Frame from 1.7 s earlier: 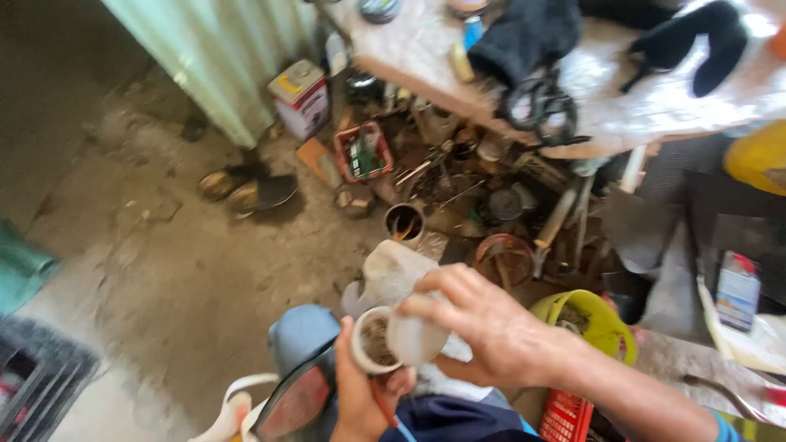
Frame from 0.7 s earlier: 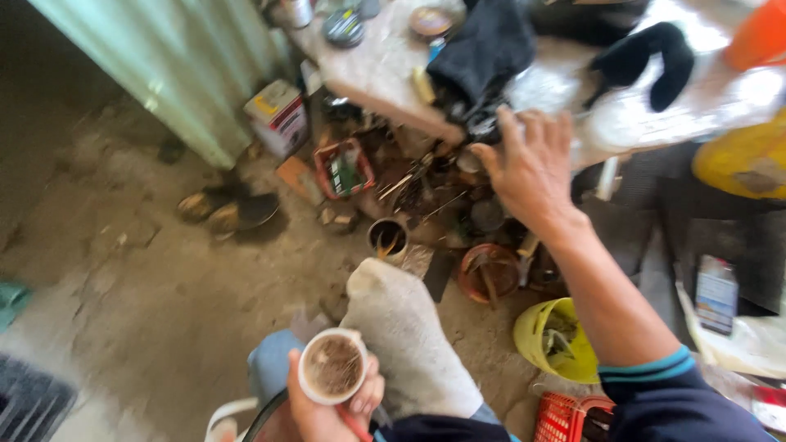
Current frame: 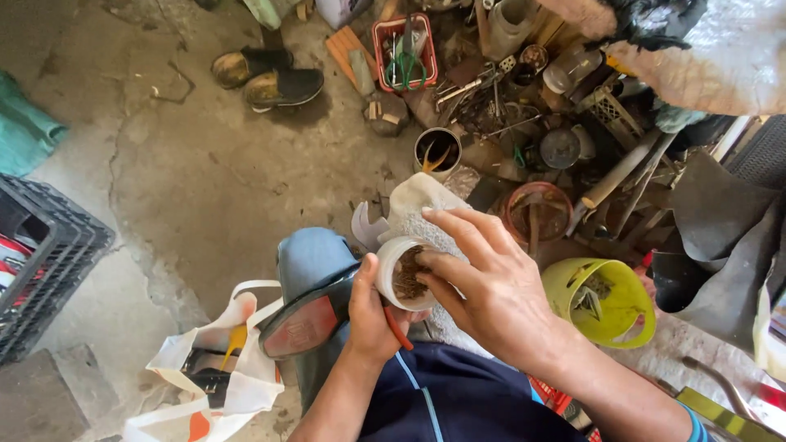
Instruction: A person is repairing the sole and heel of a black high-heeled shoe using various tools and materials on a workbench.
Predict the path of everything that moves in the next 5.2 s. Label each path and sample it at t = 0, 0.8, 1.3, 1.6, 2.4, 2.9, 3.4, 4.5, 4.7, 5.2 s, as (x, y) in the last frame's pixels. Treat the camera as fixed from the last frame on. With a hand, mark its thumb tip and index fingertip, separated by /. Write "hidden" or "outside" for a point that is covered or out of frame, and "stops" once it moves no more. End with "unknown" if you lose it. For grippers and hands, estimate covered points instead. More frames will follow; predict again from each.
white plastic jar of nails: (407, 274) (414, 277) (418, 279) (422, 281) (419, 279) (421, 276) (579, 188) (723, 44) stops
cobbler's pincers with red handle: (381, 264) (382, 255) (382, 254) (387, 254) (385, 245) (386, 246) (387, 261) (349, 326) (341, 330) (356, 348)
left hand: (368, 255)/(419, 258) (373, 257)/(429, 261) (378, 261)/(431, 263) (393, 266)/(429, 283) (377, 260)/(440, 257) (378, 263)/(437, 263) (401, 270)/(422, 253) (391, 335)/(397, 362) (377, 341)/(386, 349) (377, 358)/(372, 369)
right hand: (424, 273)/(424, 257) (444, 272)/(427, 275) (427, 293)/(436, 283) (430, 285)/(442, 286) (520, 252)/(508, 250) (466, 319)/(455, 307) (602, 245)/(590, 231) (402, 326)/(395, 298) (390, 341)/(383, 317) (394, 359)/(383, 349)

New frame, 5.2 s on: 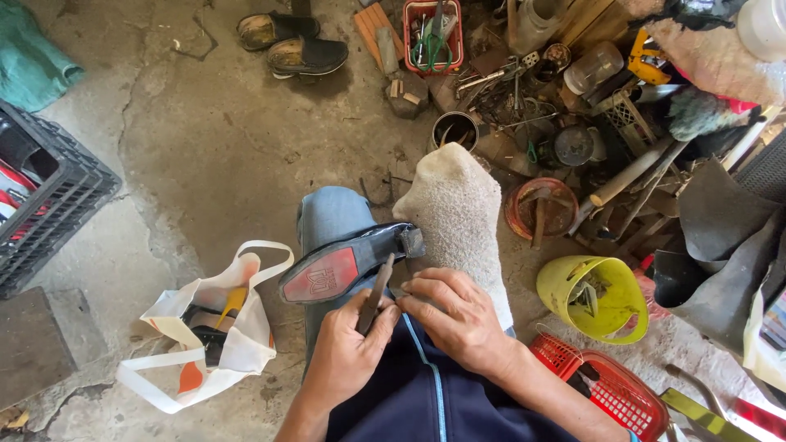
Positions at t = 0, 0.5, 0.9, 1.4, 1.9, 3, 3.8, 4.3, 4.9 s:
cobbler's pincers with red handle: (375, 298) (230, 308) (265, 239) (407, 160) (390, 171) (389, 174) (418, 254) (482, 273) (500, 282)
black heeled shoe with red sole: (348, 263) (349, 262) (375, 242) (476, 205) (489, 217) (477, 219) (457, 218) (442, 219) (438, 217)
left hand: (395, 310)/(388, 320) (269, 304)/(265, 290) (299, 239)/(301, 263) (437, 165)/(430, 186) (423, 182)/(418, 201) (417, 185)/(421, 198) (442, 272)/(445, 299) (464, 312)/(465, 267) (475, 330)/(480, 288)
right hand: (414, 308)/(403, 299) (436, 243)/(433, 246) (494, 255)/(484, 250) (620, 267)/(628, 251) (615, 245)/(607, 238) (572, 251)/(572, 244) (517, 252)/(518, 247) (499, 253)/(495, 250) (499, 252)/(496, 244)

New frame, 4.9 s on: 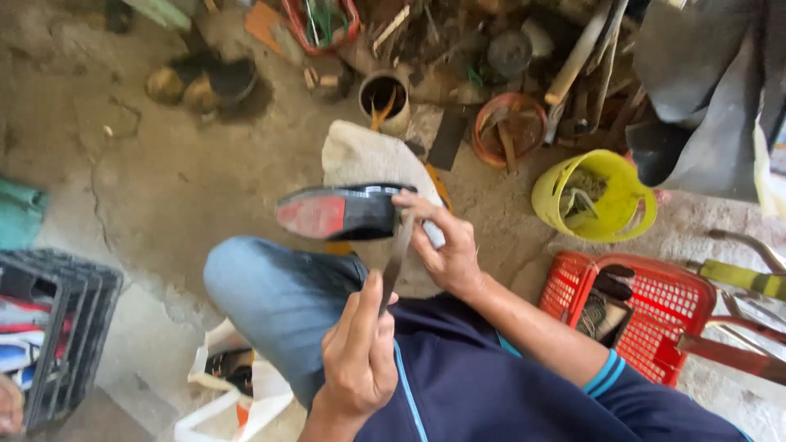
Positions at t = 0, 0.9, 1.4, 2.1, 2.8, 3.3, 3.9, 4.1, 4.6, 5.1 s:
cobbler's pincers with red handle: (395, 264) (390, 272) (361, 274) (386, 234) (392, 226) (393, 225) (392, 231) (389, 224) (390, 225) (332, 300)
left hand: (384, 322)/(373, 280) (379, 322)/(368, 290) (351, 337)/(339, 293) (372, 294)/(371, 259) (378, 286)/(377, 250) (375, 280)/(377, 247) (376, 294)/(374, 260) (375, 278)/(374, 245) (376, 278)/(375, 247) (333, 369)/(337, 360)
right hand: (414, 223)/(407, 216) (414, 224)/(402, 220) (409, 225)/(404, 217) (389, 243)/(397, 202) (396, 240)/(403, 202) (396, 241)/(409, 201) (401, 241)/(409, 201) (398, 237)/(407, 200) (396, 242)/(406, 199) (391, 244)/(398, 204)

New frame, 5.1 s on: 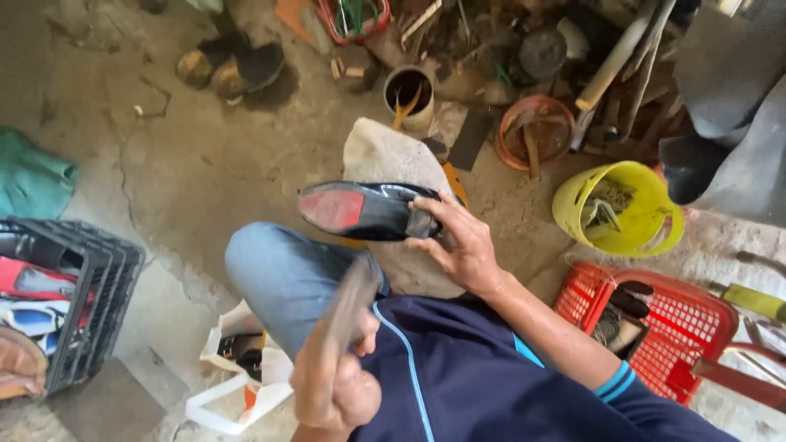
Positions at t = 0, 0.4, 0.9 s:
cobbler's pincers with red handle: (350, 301) (413, 233) (122, 299)
black heeled shoe with red sole: (368, 211) (371, 210) (394, 220)
left hand: (348, 372)/(350, 360) (395, 287)/(396, 253) (237, 291)/(262, 312)
right hand: (409, 244)/(419, 203) (417, 244)/(431, 204) (502, 241)/(506, 186)

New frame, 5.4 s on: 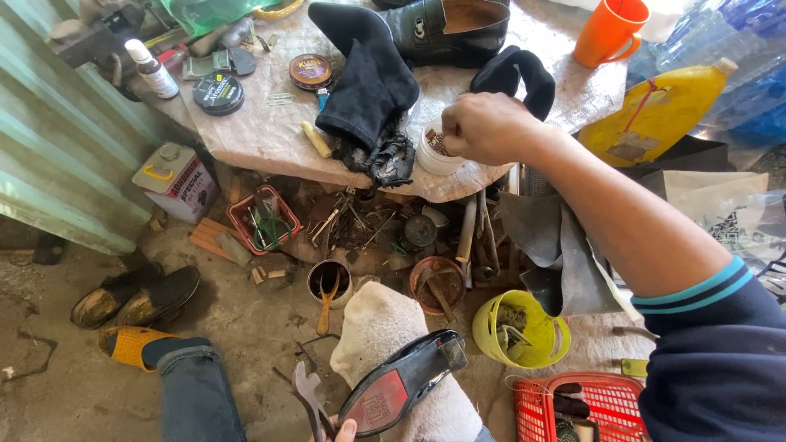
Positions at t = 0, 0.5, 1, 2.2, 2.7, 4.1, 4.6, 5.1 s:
cobbler's pincers with red handle: hidden hidden (305, 402) (260, 367) (257, 372) outside outside outside
black heeled shoe with red sole: hidden hidden (396, 381) (383, 366) (380, 370) (355, 380) (330, 397) (324, 398)
right hand: (447, 145)/(453, 145) (456, 139)/(455, 131) (454, 144)/(450, 137) (468, 342)/(464, 340) (462, 347)/(458, 345) (412, 389)/(407, 385) (390, 400)/(380, 402) (386, 399)/(381, 399)

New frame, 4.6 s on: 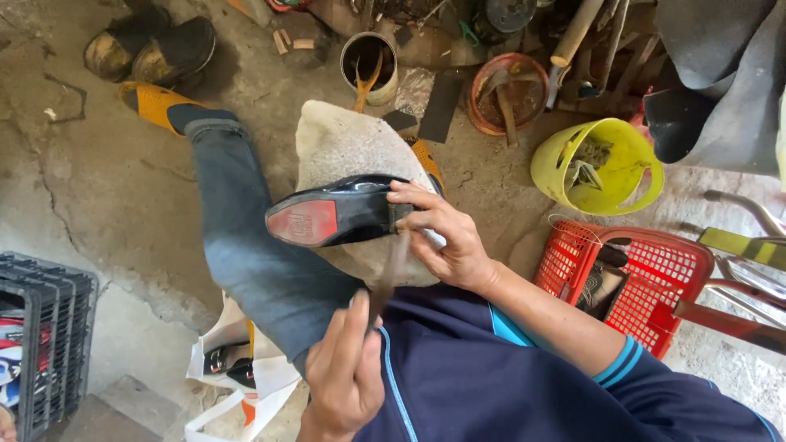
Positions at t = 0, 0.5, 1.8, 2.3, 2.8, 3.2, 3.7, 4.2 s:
cobbler's pincers with red handle: (386, 280) (392, 289) (407, 306) (367, 287) (402, 272) (389, 268) (396, 265) (386, 313)
left hand: (372, 336)/(361, 299) (373, 348)/(364, 310) (386, 367)/(374, 330) (359, 350)/(342, 311) (384, 341)/(376, 306) (376, 330)/(362, 297) (379, 321)/(377, 285) (370, 366)/(364, 343)
right hand: (413, 231)/(401, 229) (409, 227)/(402, 226) (411, 235)/(408, 232) (396, 247)/(400, 205) (389, 246)/(395, 204) (399, 242)/(396, 206) (408, 254)/(400, 212) (394, 257)/(399, 213)

